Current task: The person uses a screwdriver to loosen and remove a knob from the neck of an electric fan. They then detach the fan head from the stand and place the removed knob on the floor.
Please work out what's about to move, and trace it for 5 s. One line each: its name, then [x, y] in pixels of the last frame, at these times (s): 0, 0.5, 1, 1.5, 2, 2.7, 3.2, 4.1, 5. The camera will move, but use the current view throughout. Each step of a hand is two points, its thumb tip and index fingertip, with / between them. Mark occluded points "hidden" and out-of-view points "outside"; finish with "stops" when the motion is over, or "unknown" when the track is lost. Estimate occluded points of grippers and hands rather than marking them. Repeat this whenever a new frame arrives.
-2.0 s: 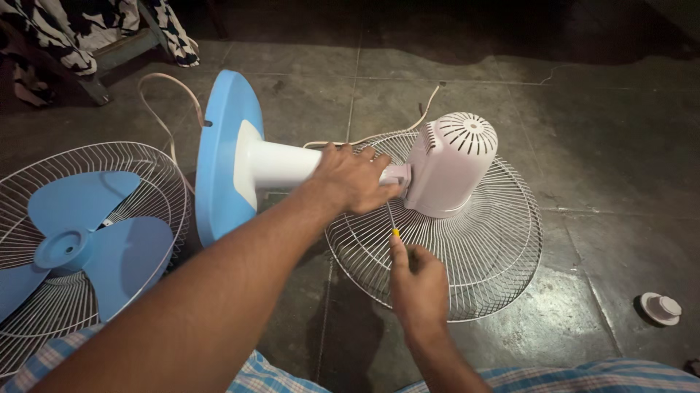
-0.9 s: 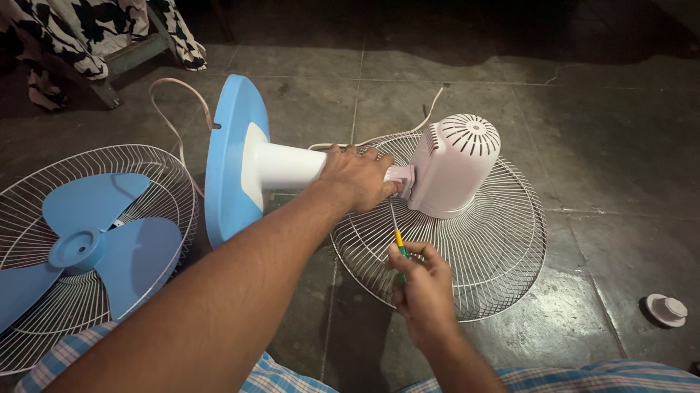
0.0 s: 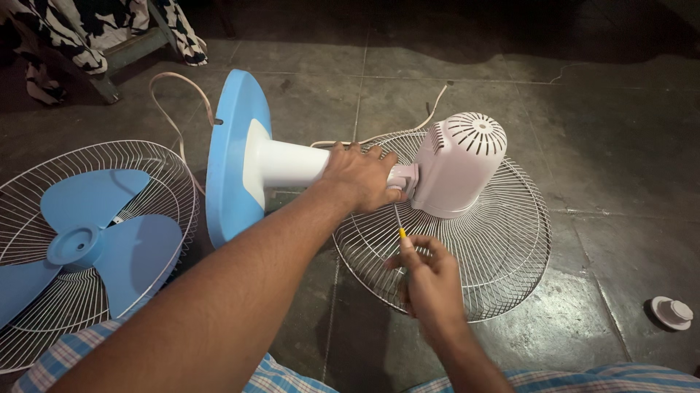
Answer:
left hand: [405, 201]/[388, 166] [405, 199]/[391, 161] [405, 200]/[389, 163] [404, 177]/[389, 163] [354, 201]/[391, 161] stops
right hand: [406, 245]/[405, 243] [401, 243]/[405, 242] [399, 244]/[403, 244] [403, 248]/[405, 248] [397, 241]/[406, 247] [397, 242]/[397, 246] [411, 240]/[394, 246] [399, 242]/[414, 242] [420, 234]/[398, 235]

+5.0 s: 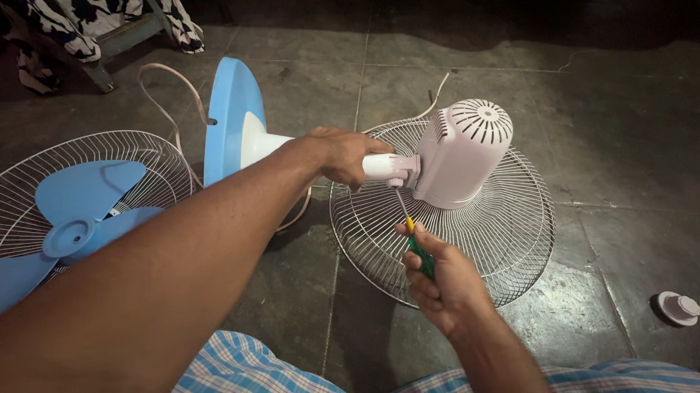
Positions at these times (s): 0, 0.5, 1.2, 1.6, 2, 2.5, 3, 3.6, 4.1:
left hand: [351, 196]/[393, 160] [351, 194]/[396, 160] [353, 198]/[393, 157] [353, 196]/[395, 159] [349, 193]/[392, 156] [351, 192]/[395, 159] [354, 188]/[394, 156] [375, 174]/[390, 153] [371, 175]/[384, 154]
right hand: [422, 230]/[399, 231] [402, 235]/[418, 227] [411, 235]/[394, 233] [403, 238]/[416, 225] [417, 237]/[395, 231] [408, 235]/[401, 223] [422, 231]/[391, 240] [410, 232]/[393, 237] [399, 249]/[402, 245]

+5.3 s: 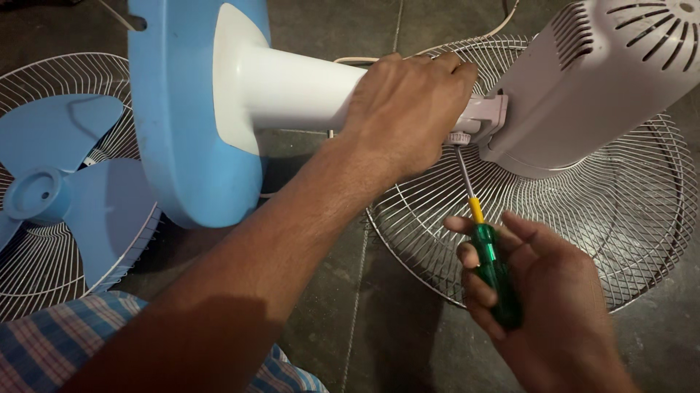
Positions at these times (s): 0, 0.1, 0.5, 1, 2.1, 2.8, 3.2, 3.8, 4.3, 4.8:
green and yellow screwdriver: [482, 234] [481, 233] [477, 232] [483, 216] [482, 216] [469, 211] [474, 230] [479, 219] [464, 232] [477, 219]
left hand: [420, 115]/[448, 84] [422, 116]/[453, 88] [417, 111]/[447, 102] [407, 127]/[446, 98] [404, 129]/[445, 98] [403, 131]/[449, 84] [404, 131]/[448, 90] [402, 130]/[446, 93] [398, 133]/[453, 87] [410, 132]/[451, 96]
right hand: [507, 210]/[451, 221] [510, 233]/[461, 229] [505, 221]/[455, 219] [474, 225]/[480, 214] [469, 227]/[475, 216] [472, 227]/[456, 217] [498, 224]/[445, 235] [458, 230]/[471, 222] [485, 221]/[445, 225] [462, 229]/[469, 223]

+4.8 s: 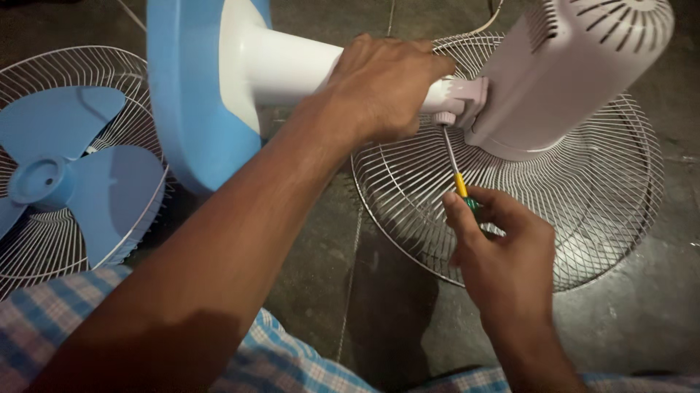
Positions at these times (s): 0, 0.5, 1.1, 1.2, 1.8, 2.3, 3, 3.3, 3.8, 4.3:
green and yellow screwdriver: [464, 192] [470, 194] [472, 182] [475, 198] [464, 184] [463, 199] [463, 174] [473, 195] [462, 191] [463, 202]
left hand: [403, 111]/[441, 77] [423, 110]/[445, 71] [418, 111]/[450, 69] [437, 114]/[449, 67] [463, 114]/[449, 65] [458, 121]/[451, 67] [464, 116]/[446, 73] [460, 117]/[444, 68] [452, 120]/[447, 66] [463, 118]/[446, 68]
right hand: [450, 201]/[457, 197] [489, 184]/[457, 184] [458, 189]/[480, 182] [495, 175]/[452, 194] [468, 186]/[449, 196] [488, 184]/[446, 192] [463, 186]/[452, 190] [489, 175]/[456, 188] [474, 193]/[454, 184] [483, 189]/[442, 192]

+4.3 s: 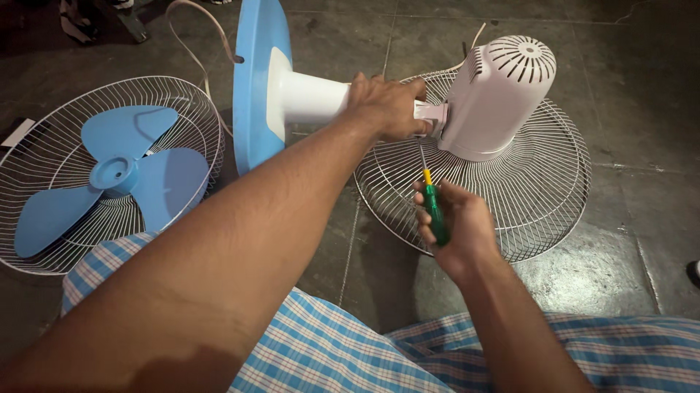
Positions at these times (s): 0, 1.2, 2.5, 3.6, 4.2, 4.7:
right hand: [443, 181]/[415, 185] [437, 184]/[416, 186] [441, 181]/[422, 185] [430, 190]/[419, 200] [443, 181]/[424, 197] [426, 179]/[413, 195]

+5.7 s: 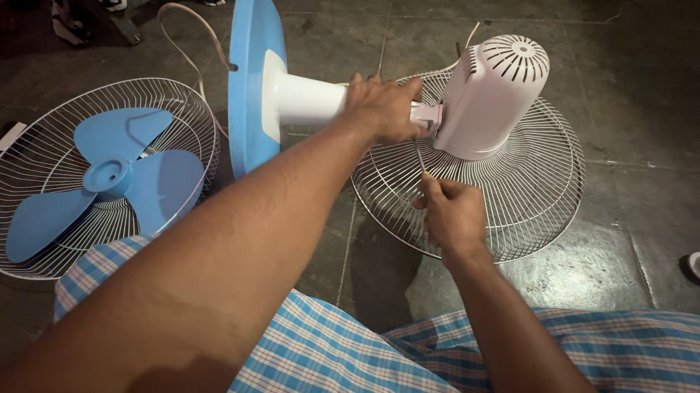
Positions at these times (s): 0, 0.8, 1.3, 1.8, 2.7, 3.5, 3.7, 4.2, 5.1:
left hand: [425, 138]/[413, 97] [420, 138]/[416, 96] [415, 138]/[414, 97] [431, 120]/[416, 93] [407, 142]/[417, 94] [419, 135]/[413, 96] [418, 134]/[416, 93] [416, 133]/[415, 93] [420, 139]/[414, 94]
right hand: [427, 177]/[417, 188] [447, 173]/[416, 173] [424, 175]/[406, 173] [421, 181]/[437, 177] [423, 179]/[421, 196] [426, 177]/[416, 196] [418, 175]/[410, 190] [423, 178]/[412, 190] [423, 181]/[409, 190]

